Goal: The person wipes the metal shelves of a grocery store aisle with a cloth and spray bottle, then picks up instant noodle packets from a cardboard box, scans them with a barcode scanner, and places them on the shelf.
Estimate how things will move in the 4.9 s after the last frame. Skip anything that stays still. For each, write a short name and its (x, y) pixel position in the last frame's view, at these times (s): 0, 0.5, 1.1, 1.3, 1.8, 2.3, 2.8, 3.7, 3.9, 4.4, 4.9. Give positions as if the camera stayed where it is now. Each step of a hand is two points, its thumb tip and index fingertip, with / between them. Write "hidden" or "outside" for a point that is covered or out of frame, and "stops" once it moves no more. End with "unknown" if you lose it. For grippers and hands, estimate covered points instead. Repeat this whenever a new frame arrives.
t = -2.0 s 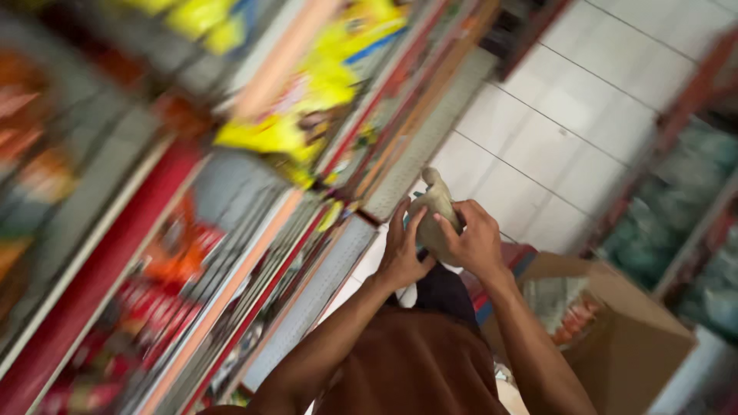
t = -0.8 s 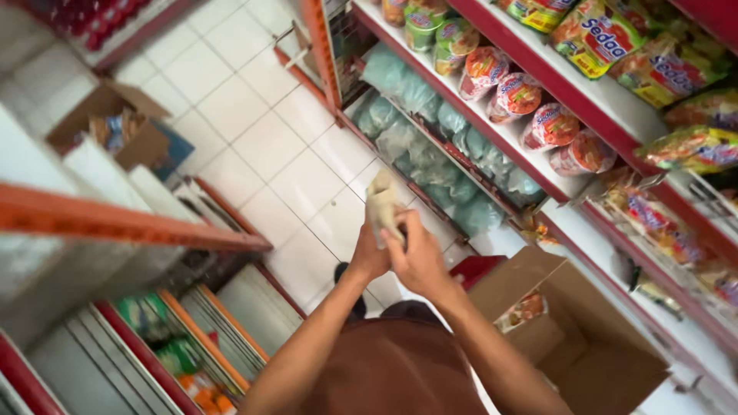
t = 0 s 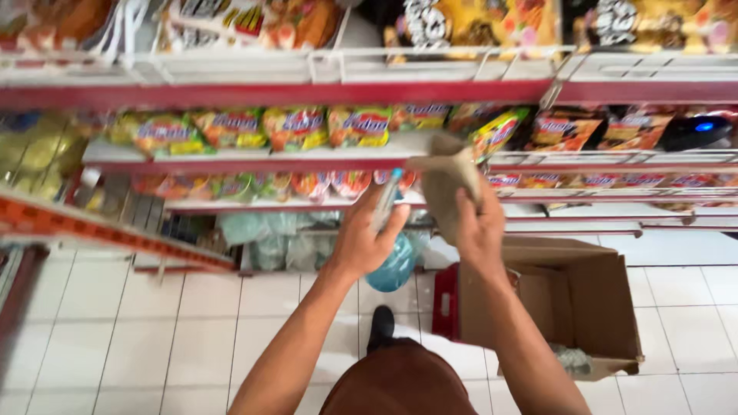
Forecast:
beige cleaning cloth: (447, 187) (510, 143) (460, 111) (480, 108) (492, 105) (473, 100) (460, 95) (394, 99) (366, 107) (407, 104) (409, 103)
blue spray bottle: (390, 254) (428, 178) (394, 136) (390, 145) (388, 143) (389, 138) (394, 142) (327, 160) (299, 142) stops
left hand: (404, 210)/(400, 188) (461, 134)/(454, 131) (411, 136)/(410, 109) (405, 143)/(404, 121) (402, 139)/(402, 113) (404, 131)/(403, 109) (408, 134)/(406, 115) (331, 147)/(336, 124) (307, 130)/(303, 102) (314, 133)/(309, 113) (307, 135)/(307, 119)
right hand: (460, 191)/(460, 173) (530, 148)/(537, 129) (422, 133)/(437, 106) (454, 123)/(458, 104) (474, 110)/(479, 94) (462, 109)/(462, 93) (457, 112)/(460, 91) (381, 124)/(376, 97) (348, 125)/(347, 122) (392, 131)/(392, 107) (396, 121)/(397, 100)

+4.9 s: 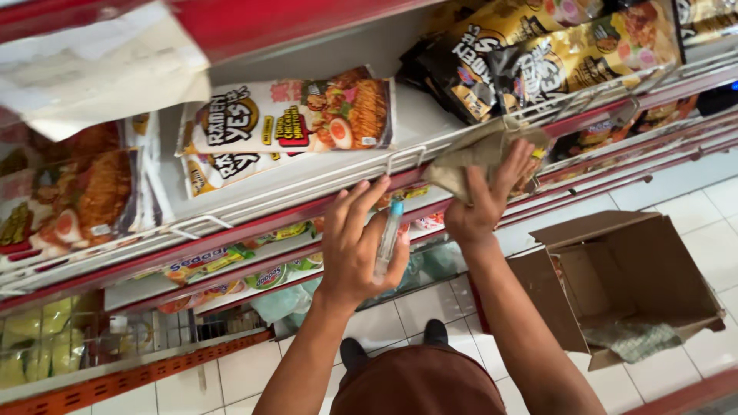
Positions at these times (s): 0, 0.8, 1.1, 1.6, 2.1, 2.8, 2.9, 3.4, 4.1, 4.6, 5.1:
beige cleaning cloth: (484, 157) (463, 160) (460, 157) (363, 186) (386, 187) (197, 256) (214, 253) (251, 237) (151, 272) (49, 303) (97, 292)
blue spray bottle: (389, 244) (354, 286) (364, 297) (339, 302) (319, 315) (224, 356) (227, 366) (214, 367) (168, 379) (192, 341) (120, 395)
left hand: (401, 236)/(394, 217) (357, 244)/(356, 230) (376, 238)/(371, 241) (325, 260)/(323, 254) (294, 276)/(298, 273) (178, 330)/(180, 309) (190, 330)/(197, 311) (176, 331)/(189, 324) (121, 359)/(133, 336) (129, 349)/(136, 328) (72, 382)/(74, 342)
right hand: (471, 178)/(471, 158) (452, 183)/(447, 178) (449, 187)/(439, 178) (359, 224)/(322, 214) (392, 225)/(362, 217) (207, 303)/(135, 306) (239, 290)/(171, 300) (259, 282)/(213, 278) (202, 316)/(127, 316) (95, 344)/(40, 336) (130, 332)/(58, 330)

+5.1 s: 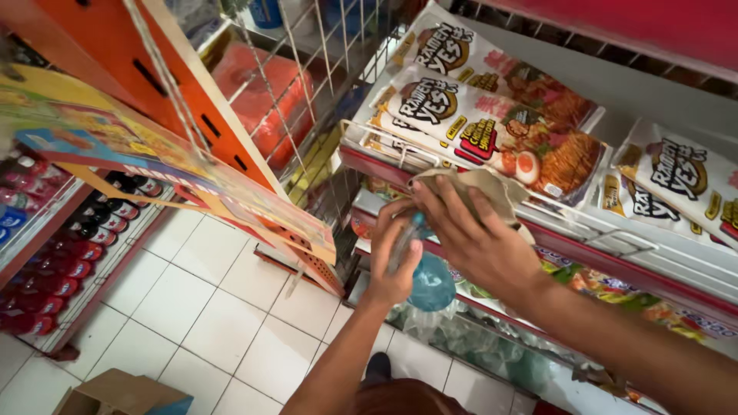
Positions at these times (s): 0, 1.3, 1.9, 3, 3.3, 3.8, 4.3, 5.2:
beige cleaning cloth: (475, 194) (734, 323) outside outside outside outside outside outside
blue spray bottle: (427, 274) (622, 375) outside outside outside outside outside (656, 372)
left hand: (417, 238)/(421, 209) (635, 352)/(631, 324) outside outside outside outside outside (685, 334)/(682, 271)
right hand: (452, 235)/(427, 193) (673, 365)/(675, 319) outside outside outside outside outside outside

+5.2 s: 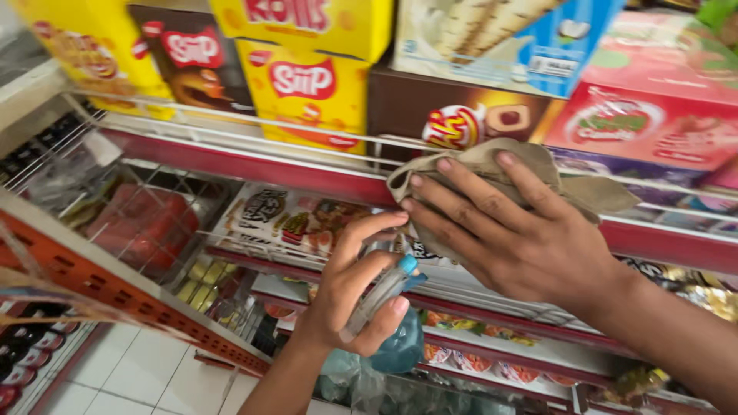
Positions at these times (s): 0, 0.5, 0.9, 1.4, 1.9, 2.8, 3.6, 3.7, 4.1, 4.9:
beige cleaning cloth: (507, 184) (319, 137) (227, 126) (264, 127) (204, 118) (594, 186) outside outside (596, 376) (607, 388)
blue spray bottle: (394, 330) (275, 277) (270, 263) (266, 275) (257, 262) (513, 355) outside outside (563, 394) (564, 391)
yellow-green instant noodle packet: (674, 344) (674, 344) (674, 344) (674, 344) (674, 344) (674, 344) (674, 344) (674, 344) (669, 325) (650, 332)
left hand: (401, 299)/(402, 260) (247, 245)/(272, 215) (210, 237)/(242, 205) (216, 243)/(268, 218) (191, 237)/(238, 203) (507, 325)/(525, 292) (613, 393)/(601, 384) (608, 388)/(598, 378) (596, 371)/(589, 361) (608, 373)/(598, 365)
right hand: (449, 243)/(410, 202) (311, 205)/(245, 167) (233, 198)/(172, 158) (284, 200)/(210, 168) (222, 181)/(162, 149) (544, 242)/(494, 204) outside outside (610, 374)/(627, 343) (623, 386)/(639, 377)

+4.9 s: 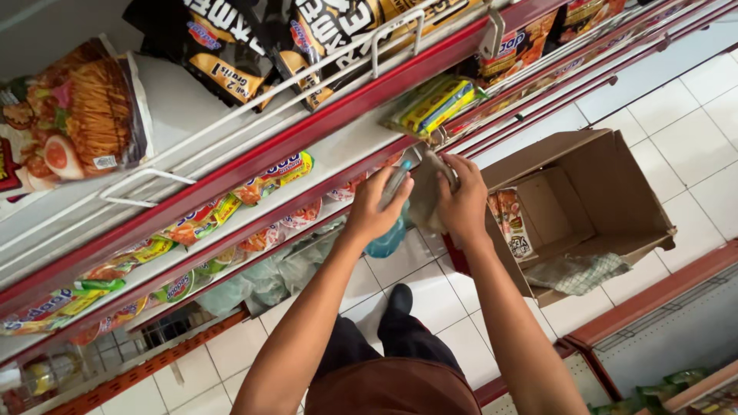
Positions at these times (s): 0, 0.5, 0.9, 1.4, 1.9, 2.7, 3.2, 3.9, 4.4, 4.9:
beige cleaning cloth: (428, 187) (438, 192) (402, 157) (411, 144) (331, 183) (251, 239) (340, 198) (231, 256) (241, 255) (151, 318)
blue spray bottle: (386, 228) (384, 232) (351, 234) (335, 254) (253, 283) (198, 311) (268, 294) (214, 332) (241, 330) (168, 396)
left hand: (412, 182)/(405, 176) (409, 179)/(398, 185) (361, 212)/(351, 195) (340, 235)/(329, 215) (258, 261)/(252, 239) (199, 287)/(199, 274) (279, 254)/(281, 252) (200, 298)/(202, 292) (230, 295)/(229, 277) (139, 367)/(127, 355)
right hand: (439, 174)/(446, 155) (453, 180)/(458, 166) (380, 175)/(392, 147) (389, 160)/(408, 136) (319, 202)/(327, 180) (248, 261)/(227, 246) (346, 217)/(327, 199) (232, 282)/(198, 273) (254, 278)/(222, 272) (158, 337)/(118, 344)

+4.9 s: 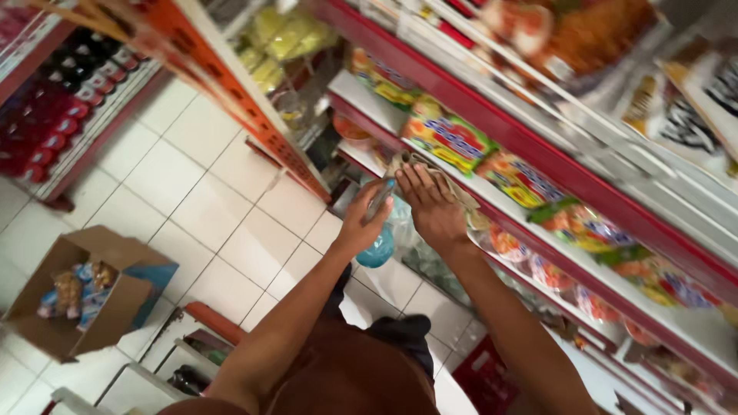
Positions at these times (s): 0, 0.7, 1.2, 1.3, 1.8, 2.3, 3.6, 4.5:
beige cleaning cloth: (436, 188) (385, 154) (356, 131) (363, 131) (519, 230) outside outside outside
blue spray bottle: (375, 237) (349, 220) (325, 202) (332, 205) (423, 250) (518, 398) hidden hidden
left hand: (390, 200)/(389, 182) (361, 181)/(356, 163) (326, 160)/(325, 141) (339, 163)/(340, 145) (458, 231)/(463, 220) (550, 406)/(554, 395) outside outside
right hand: (414, 199)/(401, 172) (372, 180)/(367, 152) (346, 153)/(331, 121) (355, 158)/(344, 125) (483, 243)/(480, 208) outside outside outside

